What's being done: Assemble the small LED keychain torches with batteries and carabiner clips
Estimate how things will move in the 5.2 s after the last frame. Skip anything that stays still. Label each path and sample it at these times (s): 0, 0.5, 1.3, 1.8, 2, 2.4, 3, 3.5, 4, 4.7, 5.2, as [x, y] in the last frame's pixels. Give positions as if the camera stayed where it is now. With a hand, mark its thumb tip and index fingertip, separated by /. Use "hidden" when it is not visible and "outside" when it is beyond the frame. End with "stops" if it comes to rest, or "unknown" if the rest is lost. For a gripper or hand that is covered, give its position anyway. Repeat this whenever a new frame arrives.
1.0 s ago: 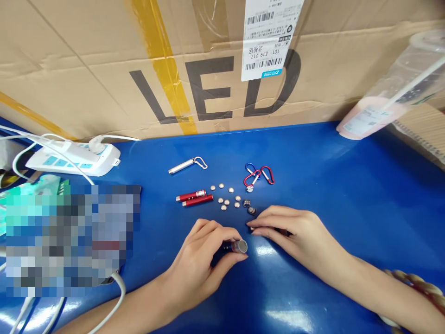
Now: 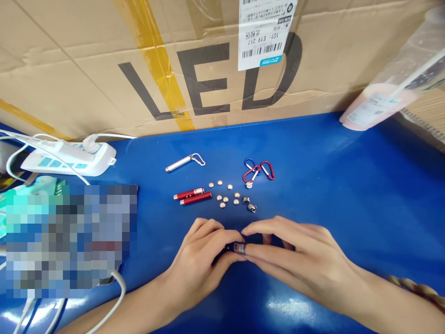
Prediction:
blue torch body: [234, 248] [232, 246] [222, 224] [221, 224] [224, 229] [225, 235] [230, 244] [234, 245] [234, 247] [214, 218] [211, 220]
silver button battery: [222, 205] [222, 205] [233, 207] [238, 213] [241, 219] [248, 226] [245, 230] [245, 240] hidden hidden hidden
silver button battery: [219, 198] [219, 198] [219, 198] [219, 198] [219, 198] [219, 198] [219, 198] [219, 198] [219, 198] [220, 203] [227, 221]
left hand: [243, 249]/[243, 245] [240, 247]/[241, 245] [221, 227]/[232, 215] [225, 227]/[228, 225] [230, 232]/[231, 228] [233, 236]/[232, 231] [238, 248]/[237, 235] [240, 253]/[240, 239] [242, 252]/[239, 240] [217, 218]/[223, 217] [214, 220]/[227, 215]
right hand: [258, 249]/[249, 254] [260, 253]/[255, 249] [253, 224]/[240, 211] [248, 229]/[235, 210] [249, 228]/[237, 220] [252, 232]/[245, 228] [249, 240]/[241, 235] [250, 249]/[244, 251] [249, 249]/[243, 253] [256, 236]/[240, 235] [253, 232]/[240, 223]

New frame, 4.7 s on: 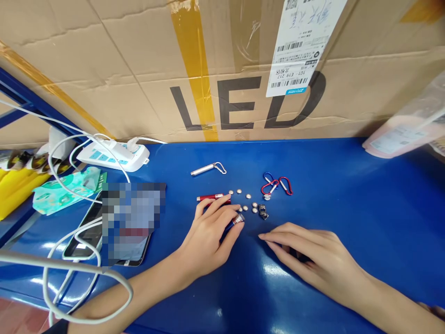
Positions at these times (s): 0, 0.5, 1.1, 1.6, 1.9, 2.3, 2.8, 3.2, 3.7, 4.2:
blue torch body: [235, 221] [233, 222] [247, 241] [249, 241] [250, 244] [251, 248] [247, 237] [245, 240] [244, 243] [248, 248]
metal torch end cap: [264, 214] [264, 214] [264, 214] [264, 214] [264, 214] [264, 214] [264, 214] [268, 223] [273, 227] [276, 234]
silver button battery: [240, 209] [249, 225] [259, 225] [266, 237] [266, 235] [265, 247] [255, 235] [251, 240] hidden hidden
left hand: [238, 222]/[242, 221] [237, 222]/[248, 220] [250, 243]/[259, 240] [252, 244]/[254, 244] [257, 246]/[254, 246] [264, 256]/[261, 251] [257, 242]/[253, 242] [258, 243]/[253, 244] [254, 244]/[259, 244] [259, 250]/[260, 248]
right hand: [274, 243]/[259, 239] [271, 240]/[258, 229] [269, 237]/[256, 221] [269, 240]/[264, 239] [276, 239]/[264, 237] [276, 251]/[266, 254] [276, 230]/[266, 217] [274, 227]/[264, 220] [273, 232]/[270, 228] [268, 238]/[275, 238]

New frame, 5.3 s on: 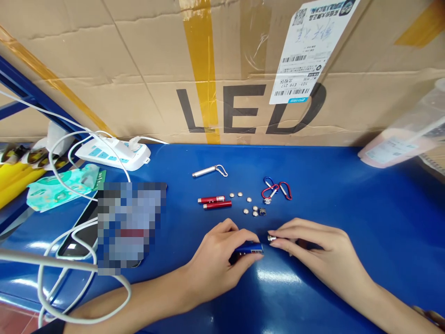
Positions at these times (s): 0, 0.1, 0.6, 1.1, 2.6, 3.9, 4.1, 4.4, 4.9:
blue torch body: [248, 249] [249, 246] [255, 248] [258, 254] [256, 251] [253, 252] [253, 254] [257, 262] [260, 262]
metal torch end cap: [271, 238] [273, 238] [269, 249] [269, 256] [270, 252] [269, 252] [269, 252] [270, 262] [267, 263]
left hand: [260, 252]/[260, 244] [259, 249]/[262, 244] [263, 251]/[265, 251] [265, 257]/[270, 255] [263, 252]/[275, 252] [264, 257]/[264, 253] [264, 258]/[265, 254] [265, 269]/[264, 276] [259, 263]/[266, 273]
right hand: [273, 241]/[270, 240] [274, 240]/[272, 241] [269, 245]/[271, 252] [264, 249]/[270, 258] [292, 250]/[275, 251] [268, 248]/[272, 254] [267, 248]/[270, 252] [276, 260]/[272, 268] [267, 258]/[280, 287]

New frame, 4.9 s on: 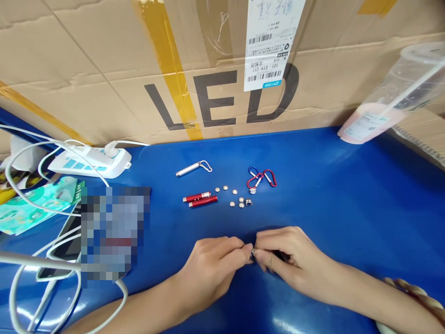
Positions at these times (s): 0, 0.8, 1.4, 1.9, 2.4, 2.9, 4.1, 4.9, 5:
blue torch body: [246, 253] [238, 245] [230, 236] [225, 229] [226, 227] [226, 229] [240, 242] [245, 247] [245, 247]
metal torch end cap: [253, 253] [254, 241] [264, 222] [265, 220] [264, 216] [262, 224] [254, 239] [253, 246] [252, 245]
left hand: [244, 255]/[252, 263] [248, 248]/[253, 239] [239, 235]/[244, 228] [231, 228]/[238, 219] [233, 226]/[241, 220] [232, 228]/[240, 221] [243, 244]/[249, 238] [242, 245]/[245, 263] [243, 245]/[244, 263]
right hand: [252, 248]/[267, 275] [252, 245]/[259, 257] [257, 229]/[255, 213] [259, 227]/[255, 221] [264, 218]/[250, 213] [251, 234]/[252, 225] [253, 236]/[257, 243] [253, 239]/[257, 249] [250, 239]/[256, 249]

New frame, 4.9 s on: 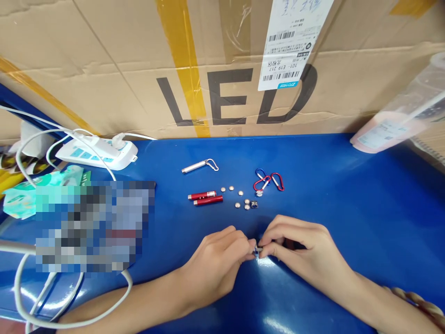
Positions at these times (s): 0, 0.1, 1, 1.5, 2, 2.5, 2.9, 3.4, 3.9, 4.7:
blue torch body: [250, 250] [250, 250] [246, 243] [249, 247] [242, 224] [239, 210] [241, 217] [236, 211] [246, 221] [239, 216]
metal torch end cap: [258, 250] [257, 249] [260, 243] [261, 246] [257, 221] [251, 205] [245, 216] [243, 208] [251, 219] [247, 215]
left hand: [247, 248]/[249, 266] [248, 248]/[248, 266] [248, 244]/[260, 244] [250, 247]/[251, 259] [245, 225]/[253, 223] [242, 212]/[246, 213] [237, 221]/[237, 233] [238, 213]/[242, 218] [241, 223]/[245, 234] [242, 219]/[253, 213]
right hand: [259, 242]/[262, 253] [255, 242]/[261, 252] [270, 246]/[263, 244] [280, 242]/[265, 249] [255, 223]/[262, 221] [252, 204]/[254, 205] [245, 213]/[252, 229] [240, 208]/[255, 225] [250, 219]/[260, 236] [243, 211]/[253, 233]

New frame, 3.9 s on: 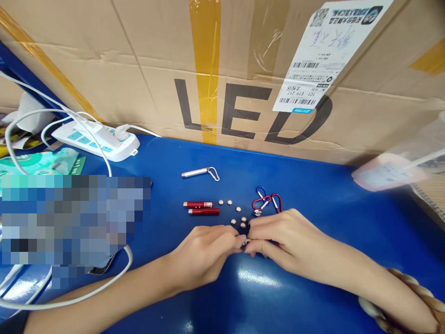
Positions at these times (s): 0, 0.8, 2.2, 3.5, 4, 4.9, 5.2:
blue torch body: [241, 243] [235, 235] [236, 237] [237, 235] [238, 227] [242, 232] [240, 234]
metal torch end cap: [247, 241] [243, 235] [247, 237] [246, 235] [247, 226] [254, 236] [252, 236]
left hand: [237, 244]/[239, 258] [237, 239]/[250, 235] [234, 239]/[239, 245] [237, 237]/[244, 238] [236, 229]/[247, 222] [238, 234]/[250, 226] [241, 236]/[250, 235]
right hand: [246, 241]/[254, 262] [239, 231]/[247, 256] [258, 231]/[254, 239] [244, 237]/[248, 232] [249, 228]/[253, 227] [256, 242]/[259, 235] [253, 242]/[255, 239]

